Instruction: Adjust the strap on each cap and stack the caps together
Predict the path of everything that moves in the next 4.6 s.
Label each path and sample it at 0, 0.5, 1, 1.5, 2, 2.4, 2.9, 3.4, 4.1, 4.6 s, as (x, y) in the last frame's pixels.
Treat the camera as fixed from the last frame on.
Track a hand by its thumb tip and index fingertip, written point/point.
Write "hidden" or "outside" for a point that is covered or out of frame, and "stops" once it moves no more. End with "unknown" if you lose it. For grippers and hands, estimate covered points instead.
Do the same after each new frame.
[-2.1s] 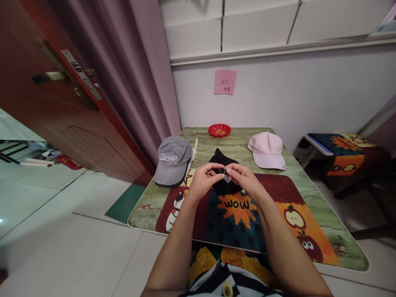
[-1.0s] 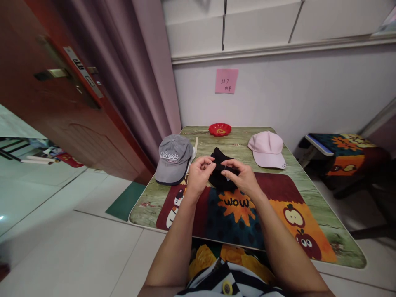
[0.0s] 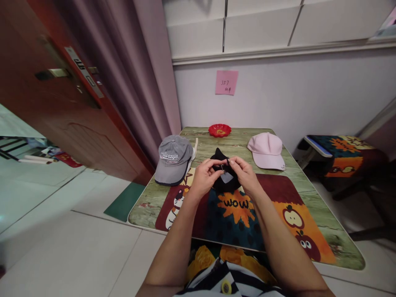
black baseball cap: (223, 172) (223, 172) (223, 170) (223, 171) (223, 171) (223, 171) (222, 171) (222, 172) (222, 165) (222, 162)
left hand: (224, 172)/(224, 165) (224, 170)/(224, 165) (222, 170)/(225, 164) (223, 170)/(227, 165) (222, 171)/(226, 165) (221, 170)/(225, 164) (215, 169)/(214, 159) (218, 167)/(221, 163) (216, 165)/(215, 166) (208, 161)/(211, 158)
right hand: (229, 161)/(227, 166) (227, 161)/(225, 162) (227, 160)/(229, 166) (225, 166)/(230, 170) (225, 163)/(227, 166) (221, 173)/(225, 165) (220, 173)/(221, 167) (222, 172)/(221, 165) (235, 167)/(233, 165) (241, 168)/(235, 165)

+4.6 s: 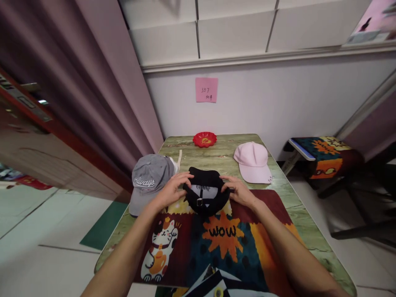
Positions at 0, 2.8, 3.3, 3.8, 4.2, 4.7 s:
black baseball cap: (206, 190) (254, 159) (254, 163) stops
right hand: (227, 192)/(221, 189) (268, 175)/(265, 180) (269, 179)/(268, 180) (267, 177)/(267, 183) (265, 178)/(263, 180) (260, 177)/(261, 180)

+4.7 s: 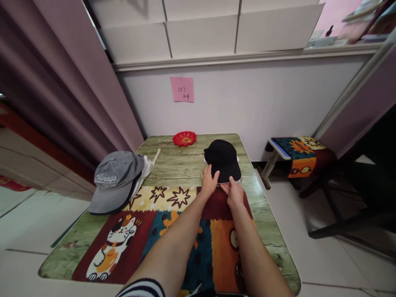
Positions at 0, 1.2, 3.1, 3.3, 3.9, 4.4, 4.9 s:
black baseball cap: (223, 161) (216, 159) (205, 164) stops
gray cap with "Always" lettering: (116, 180) (116, 180) (118, 181) (121, 184) (144, 170) (177, 182) (169, 188)
left hand: (217, 170)/(212, 163) (214, 175)/(213, 168) (113, 163)/(110, 158) (116, 166)/(116, 166) (96, 163)/(95, 161) (153, 159)/(162, 166) (153, 184)/(156, 182)

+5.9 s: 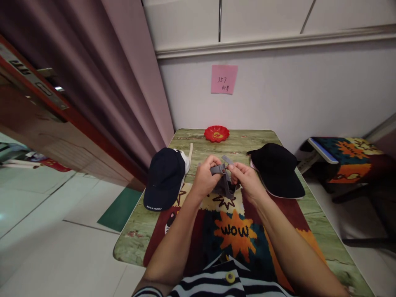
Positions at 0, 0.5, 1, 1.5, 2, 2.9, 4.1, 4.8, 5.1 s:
gray cap with "Always" lettering: (223, 181) (225, 185) (225, 184) (223, 187) (223, 187) (226, 189) (224, 185) stops
left hand: (222, 174)/(221, 168) (231, 178)/(232, 167) (224, 172)/(222, 165) (229, 171)/(223, 163) (229, 174)/(223, 164) (228, 176)/(222, 166) (227, 173)/(223, 166) (225, 172)/(226, 166) (228, 172)/(228, 167)
right hand: (228, 166)/(229, 172) (228, 168)/(231, 173) (238, 161)/(235, 166) (230, 165)/(229, 171) (227, 169)/(229, 176) (227, 173)/(226, 172) (230, 159)/(232, 161) (227, 165)/(230, 169) (227, 166)/(232, 170)

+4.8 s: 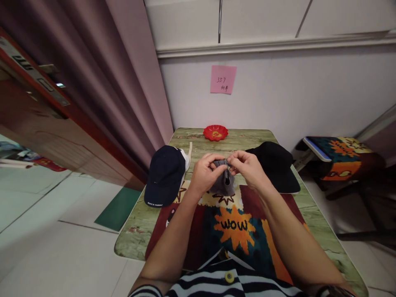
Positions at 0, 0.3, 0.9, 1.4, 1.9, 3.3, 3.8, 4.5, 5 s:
gray cap with "Always" lettering: hidden hidden hidden (221, 192) (214, 183) (225, 228) (221, 234) outside (274, 278)
left hand: (225, 166)/(226, 160) (228, 166)/(228, 161) (229, 170)/(228, 166) (221, 169)/(220, 165) (223, 168)/(218, 165) (206, 203)/(206, 184) (196, 231)/(205, 203) (199, 197)/(217, 197) (207, 189)/(221, 191)
right hand: (226, 159)/(230, 163) (227, 160)/(231, 164) (225, 167)/(229, 164) (219, 175)/(218, 164) (221, 173)/(221, 167) (246, 205)/(235, 185) (236, 197)/(230, 194) (245, 183)/(247, 186) (247, 203)/(247, 194)

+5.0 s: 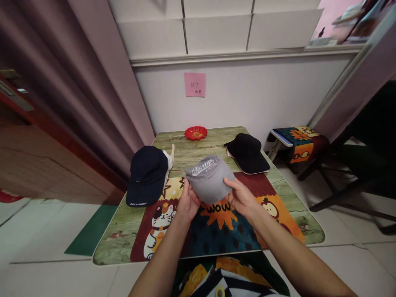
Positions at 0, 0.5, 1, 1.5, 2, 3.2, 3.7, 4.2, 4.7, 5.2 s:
gray cap with "Always" lettering: (209, 178) (246, 133) (245, 148) (239, 151) (237, 160) stops
navy blue baseball cap: (147, 174) (147, 174) (147, 174) (147, 174) (151, 174) (208, 194) (204, 171) (207, 186) (202, 186) (202, 185)
left hand: (188, 178)/(202, 179) (202, 191)/(203, 191) (203, 193)/(203, 192) (203, 195)/(203, 193) (145, 164)/(140, 163) (174, 163)/(183, 169) (190, 161)/(186, 159) (196, 180)/(196, 177) (200, 182)/(202, 181) (201, 180)/(199, 182)
right hand: (222, 180)/(222, 174) (261, 146)/(262, 145) (263, 158)/(275, 156) (247, 164)/(262, 157) (235, 174)/(238, 161) (211, 151)/(204, 151) (220, 148)/(220, 152) (222, 169)/(221, 165) (199, 183)/(201, 183) (204, 176)/(207, 180)

